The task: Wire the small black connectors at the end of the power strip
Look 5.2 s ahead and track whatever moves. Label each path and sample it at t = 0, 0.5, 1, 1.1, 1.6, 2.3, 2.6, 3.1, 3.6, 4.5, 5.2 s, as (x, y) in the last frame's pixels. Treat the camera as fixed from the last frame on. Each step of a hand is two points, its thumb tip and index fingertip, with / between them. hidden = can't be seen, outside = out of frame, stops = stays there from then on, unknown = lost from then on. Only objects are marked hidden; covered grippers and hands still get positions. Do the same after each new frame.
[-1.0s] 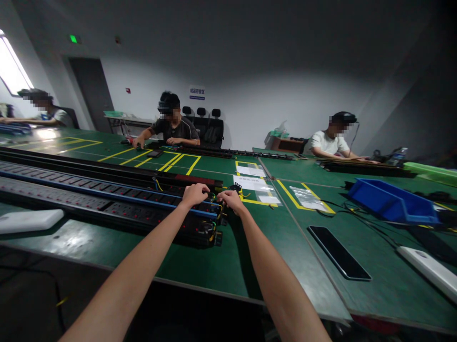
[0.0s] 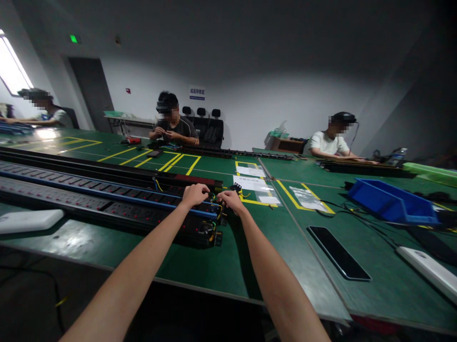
thin yellow-green wire: (214, 197) (213, 197) (213, 196) (213, 196) (214, 196) (216, 195) (218, 194) (221, 191) stops
right hand: (219, 196)/(217, 199) (219, 196)/(217, 199) (219, 196)/(217, 199) (219, 196)/(217, 199) (219, 196)/(217, 199) (220, 194)/(218, 196) (221, 193)/(219, 195) (224, 190)/(222, 192) (227, 188)/(226, 190) stops

